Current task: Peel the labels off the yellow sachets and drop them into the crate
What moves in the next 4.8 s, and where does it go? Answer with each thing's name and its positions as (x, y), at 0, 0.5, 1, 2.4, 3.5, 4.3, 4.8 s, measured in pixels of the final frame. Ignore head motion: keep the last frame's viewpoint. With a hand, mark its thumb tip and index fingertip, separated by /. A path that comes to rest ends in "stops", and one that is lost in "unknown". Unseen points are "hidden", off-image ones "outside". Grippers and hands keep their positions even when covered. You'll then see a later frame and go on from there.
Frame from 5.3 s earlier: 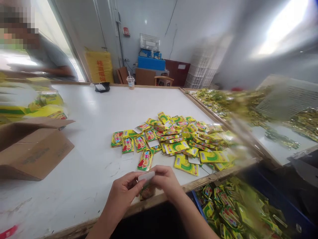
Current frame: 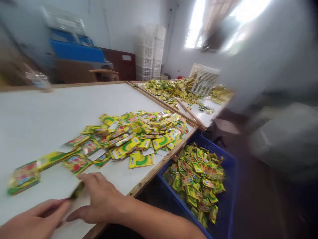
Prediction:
yellow-green packet: (77, 194) (82, 214) (83, 221) (180, 171) hidden hidden hidden
yellow-green packet: (142, 160) (142, 160) (142, 160) (142, 160) (85, 224) (87, 219) (84, 220)
right hand: (74, 221)/(82, 175) (95, 204)/(91, 185) (96, 218)/(97, 203) (183, 160)/(181, 160) (103, 206)/(104, 199) (95, 203)/(89, 206) (91, 206)/(90, 200)

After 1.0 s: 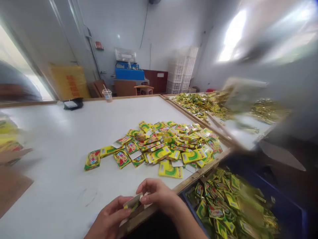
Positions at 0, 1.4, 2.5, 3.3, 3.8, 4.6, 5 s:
yellow-green packet: (134, 204) (215, 191) hidden hidden hidden hidden hidden
yellow-green packet: (170, 170) (170, 170) (133, 208) (132, 204) (131, 205) (156, 191) (206, 175)
left hand: (132, 205)/(136, 203) (158, 192)/(163, 187) (130, 201)/(139, 193) (136, 192)/(136, 185) (129, 198)/(130, 188) (142, 201)/(147, 188) (157, 159)/(164, 155)
right hand: (140, 206)/(140, 194) (216, 180)/(214, 179) (145, 199)/(144, 193) (137, 194)/(134, 195) (136, 194)/(135, 189) (170, 193)/(165, 190) (224, 186)/(219, 178)

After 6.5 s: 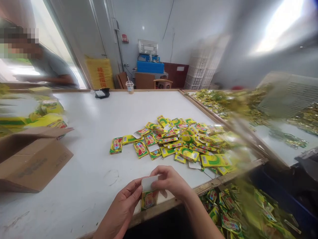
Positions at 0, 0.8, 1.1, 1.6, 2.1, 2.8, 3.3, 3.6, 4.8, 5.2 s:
yellow-green packet: (149, 195) (148, 196) (147, 199) (157, 190) hidden hidden hidden hidden hidden hidden
yellow-green packet: (141, 149) (141, 149) (141, 149) (141, 149) (145, 162) (158, 188) hidden hidden hidden hidden
yellow-green packet: (155, 151) (155, 151) (155, 151) (155, 151) (155, 151) (155, 151) (160, 154) (154, 178) hidden outside
left hand: (143, 184)/(148, 174) (142, 189)/(142, 178) (141, 194)/(145, 188) (146, 186)/(149, 185) (144, 155)/(139, 148) (146, 193)/(152, 191) (163, 156)/(163, 147) (153, 179)/(151, 163) unknown
right hand: (152, 187)/(151, 180) (150, 185)/(150, 181) (150, 187)/(150, 185) (166, 193)/(163, 193) (206, 186)/(203, 183) (172, 188)/(169, 190) (266, 214)/(261, 205) (171, 183)/(168, 176) unknown

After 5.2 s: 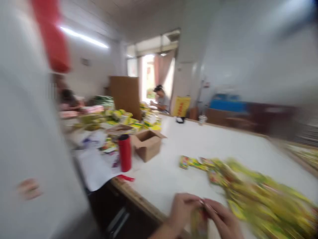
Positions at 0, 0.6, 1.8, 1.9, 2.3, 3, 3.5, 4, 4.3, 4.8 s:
yellow-green packet: (199, 222) (209, 212) hidden hidden hidden hidden hidden hidden hidden hidden
yellow-green packet: (184, 162) (184, 162) (186, 165) (190, 180) (218, 220) (213, 227) (208, 217) (207, 222) (213, 216) hidden
left hand: (201, 198)/(201, 198) (207, 198)/(208, 195) (192, 172)/(187, 155) (198, 185)/(192, 163) (217, 207)/(216, 201) (219, 215)/(213, 224) (211, 198)/(212, 195) (212, 206)/(213, 204) (213, 201)/(212, 193) (253, 211)/(250, 200)
right hand: (206, 205)/(203, 204) (212, 199)/(210, 199) unknown

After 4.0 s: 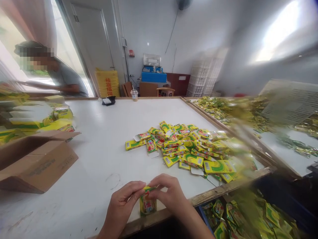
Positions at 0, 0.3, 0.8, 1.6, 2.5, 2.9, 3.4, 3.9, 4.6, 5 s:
yellow-green packet: (148, 200) (153, 188) hidden hidden hidden hidden hidden hidden hidden hidden
yellow-green packet: (171, 161) (171, 161) (173, 156) (148, 198) (150, 196) (150, 199) (152, 196) (151, 198) (147, 203) (150, 204)
left hand: (144, 190)/(146, 185) (146, 182)/(146, 171) (176, 160)/(173, 153) (143, 186)/(148, 175) (146, 187)/(146, 178) (148, 199)/(150, 186) (147, 198)/(144, 180) (148, 200)/(151, 189) (147, 205)/(153, 193) (149, 207)/(150, 188)
right hand: (149, 190)/(149, 185) (157, 179)/(159, 175) (280, 224)/(278, 218) (155, 184)/(148, 187) (154, 182)/(151, 180) (156, 193)/(155, 187) (157, 194)/(157, 184) (166, 191)/(164, 196) (159, 200)/(160, 206) (159, 203)/(158, 198)

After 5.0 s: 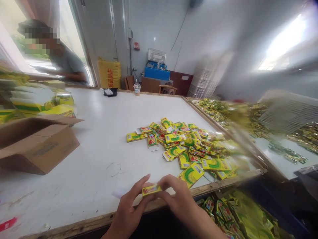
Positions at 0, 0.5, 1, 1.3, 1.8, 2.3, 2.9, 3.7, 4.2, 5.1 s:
yellow-green packet: (192, 175) (192, 175) (196, 170) (181, 177) (166, 179) (168, 183) (170, 183) (168, 181) (168, 183) hidden
yellow-green packet: (174, 153) (174, 153) (174, 153) (174, 153) (174, 153) (174, 153) (174, 153) (174, 153) (174, 153) (168, 158)
left hand: (150, 195)/(152, 178) (151, 190)/(155, 177) (193, 177)/(191, 164) (175, 170)/(173, 163) (159, 174)/(160, 179) (165, 179)/(166, 186) (163, 181)/(165, 177) (162, 176)/(164, 169) (157, 187)/(163, 176) (169, 157)/(170, 150)
right hand: (159, 192)/(159, 187) (162, 190)/(159, 186) (230, 193)/(218, 178) (183, 182)/(175, 171) (164, 177)/(158, 174) (167, 184)/(164, 182) (175, 181)/(169, 183) (169, 174)/(167, 172) (169, 182)/(167, 177) (221, 186)/(216, 180)

